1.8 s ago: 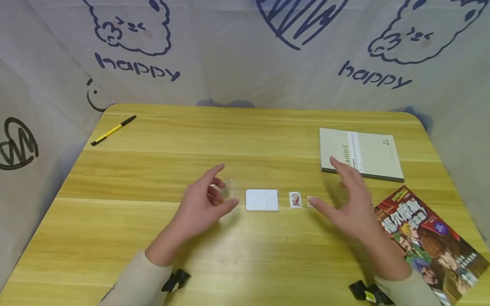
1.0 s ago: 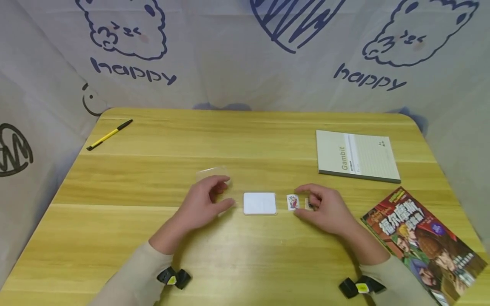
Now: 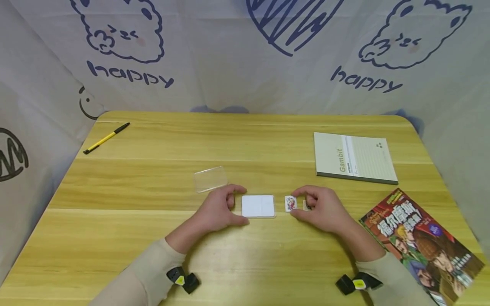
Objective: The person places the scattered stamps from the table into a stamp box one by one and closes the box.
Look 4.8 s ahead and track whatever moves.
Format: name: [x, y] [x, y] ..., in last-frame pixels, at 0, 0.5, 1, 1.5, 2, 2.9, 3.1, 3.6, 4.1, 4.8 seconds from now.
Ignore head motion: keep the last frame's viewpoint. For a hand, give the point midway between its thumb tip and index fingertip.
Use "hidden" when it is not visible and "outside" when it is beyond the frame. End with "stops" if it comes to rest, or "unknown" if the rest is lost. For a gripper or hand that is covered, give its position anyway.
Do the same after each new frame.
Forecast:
white stamp with red picture: [291, 203] [281, 201] [264, 202] [255, 204] stops
right hand: [287, 202] [278, 200] [263, 201] [253, 203] [252, 203] [272, 202] [280, 203] [299, 204] stops

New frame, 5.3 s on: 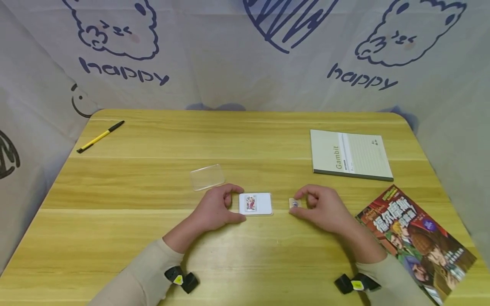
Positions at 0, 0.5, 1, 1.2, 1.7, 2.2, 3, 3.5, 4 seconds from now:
tan stamp with dark emblem: [295, 204] [278, 202] [264, 202] stops
left hand: [243, 204] [243, 203] [243, 203] [243, 203] [243, 204] [243, 204] [243, 203] [244, 203] [231, 192]
right hand: [289, 202] [272, 201] [259, 202] [258, 202] [259, 202] [261, 201] [261, 201] [265, 201] [265, 201]

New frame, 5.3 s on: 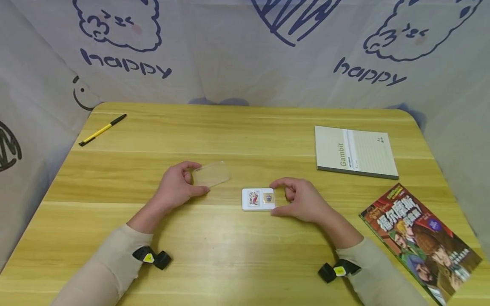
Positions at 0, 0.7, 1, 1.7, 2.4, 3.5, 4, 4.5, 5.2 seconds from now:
clear plastic box lid: [212, 174] [240, 178] [252, 183] [258, 195] stops
left hand: [206, 177] [231, 182] [242, 187] [248, 196] stops

